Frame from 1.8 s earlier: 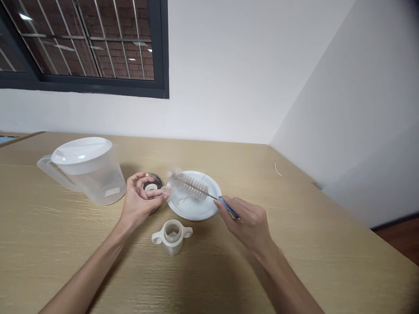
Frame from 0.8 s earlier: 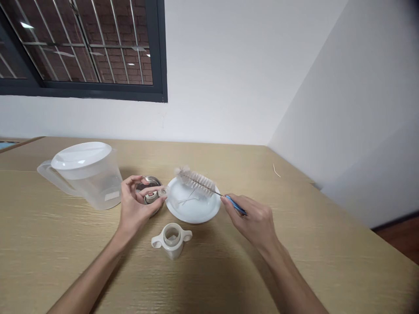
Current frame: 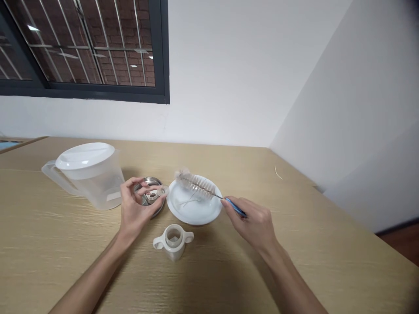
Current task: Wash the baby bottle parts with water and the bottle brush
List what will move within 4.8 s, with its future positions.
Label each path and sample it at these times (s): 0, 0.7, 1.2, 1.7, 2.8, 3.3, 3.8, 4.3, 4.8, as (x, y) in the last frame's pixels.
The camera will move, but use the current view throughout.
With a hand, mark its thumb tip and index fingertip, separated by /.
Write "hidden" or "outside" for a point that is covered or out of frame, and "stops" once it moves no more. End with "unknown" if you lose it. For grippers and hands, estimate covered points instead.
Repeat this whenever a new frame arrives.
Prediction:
bottle brush with blue handle: (209, 192) (209, 192) (219, 183) (215, 185) (203, 198) (211, 189) (213, 188) (207, 193) (208, 190)
left hand: (165, 198)/(143, 181) (163, 197)/(140, 181) (165, 197)/(161, 178) (164, 196)/(166, 183) (164, 195)/(159, 194) (164, 195)/(160, 188) (165, 195)/(159, 183) (162, 196)/(161, 190) (165, 195)/(156, 187)
right hand: (225, 204)/(223, 204) (226, 204)/(225, 204) (235, 198)/(233, 198) (232, 199)/(229, 199) (223, 207)/(220, 205) (226, 202)/(224, 201) stops

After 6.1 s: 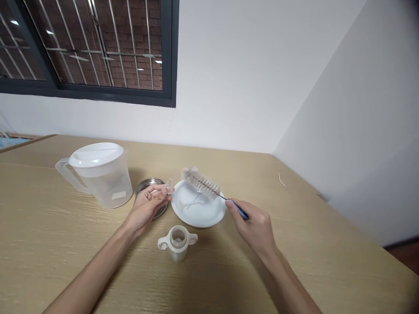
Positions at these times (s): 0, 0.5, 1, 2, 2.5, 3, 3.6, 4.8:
bottle brush with blue handle: (215, 192) (216, 191) (210, 198) (215, 195) (211, 195) (215, 194) (206, 200) (216, 191)
left hand: (168, 190)/(167, 190) (169, 197)/(166, 194) (167, 199)/(169, 197) (166, 197)/(168, 194) (167, 197)/(167, 192) (167, 197)/(168, 194) (166, 196)/(167, 193) (165, 188)/(165, 184)

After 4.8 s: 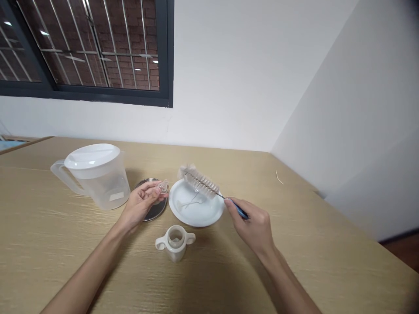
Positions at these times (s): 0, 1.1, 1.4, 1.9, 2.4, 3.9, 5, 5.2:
bottle brush with blue handle: (213, 190) (204, 198) (208, 193) (204, 198) (203, 200) (206, 201) stops
right hand: (228, 204)/(224, 203) (224, 209)/(220, 208) (226, 207)/(222, 205) (222, 210)/(219, 205) stops

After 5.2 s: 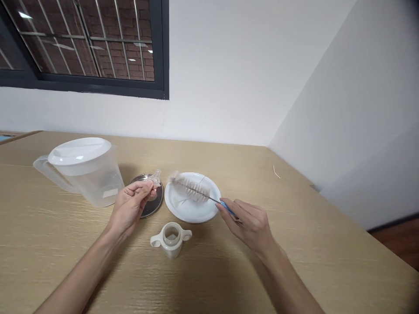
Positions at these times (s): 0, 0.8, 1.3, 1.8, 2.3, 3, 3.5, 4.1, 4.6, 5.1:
bottle brush with blue handle: (204, 195) (199, 198) (208, 189) (207, 190) (212, 188) (210, 190) (207, 191) (207, 192) (211, 188) (214, 185)
clear silicone bottle nipple: (156, 179) (158, 182) (158, 181) (158, 181) (163, 188) (163, 187) (163, 187) (162, 187) (163, 190) (161, 197)
left hand: (154, 184)/(153, 185) (156, 185)/(155, 187) (157, 186)/(156, 187) (156, 184)/(154, 179) (162, 193)/(154, 177) (161, 192)/(153, 179) (162, 194)/(156, 180) (163, 195)/(155, 180) (165, 200)/(157, 183) (159, 203)/(156, 182)
right hand: (222, 207)/(221, 204) (217, 209)/(214, 209) (224, 202)/(222, 204) (224, 201)/(221, 203) (227, 201)/(224, 202) (225, 201)/(223, 202) (224, 201)/(221, 203) (224, 203)/(220, 203) (229, 201)/(225, 201) (230, 199)/(227, 198)

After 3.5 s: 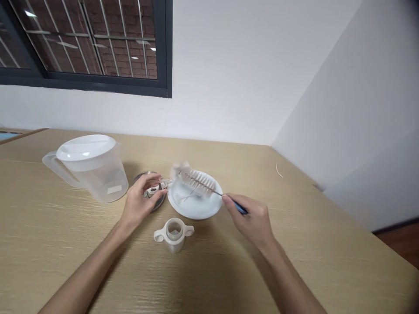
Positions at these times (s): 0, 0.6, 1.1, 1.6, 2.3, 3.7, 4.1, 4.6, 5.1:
bottle brush with blue handle: (209, 188) (208, 190) (212, 186) (215, 183) (205, 192) (216, 180) (242, 169) (239, 186) (231, 193)
clear silicone bottle nipple: (166, 184) (164, 184) (166, 187) (163, 193) (162, 184) (148, 199) hidden hidden hidden
left hand: (165, 191)/(159, 177) (166, 192)/(158, 177) (168, 197)/(160, 180) (162, 199)/(159, 179) (159, 181)/(166, 183) (155, 191)/(154, 193) (163, 187)/(162, 193) (176, 183)/(172, 192) (181, 201)/(176, 194)
right hand: (226, 199)/(223, 201) (226, 200)/(222, 200) (231, 198)/(227, 198) (232, 196)/(229, 195) (226, 201)/(222, 200) (233, 195)/(231, 195) (250, 183)/(246, 184) (241, 191)/(242, 197) (232, 200)/(236, 205)

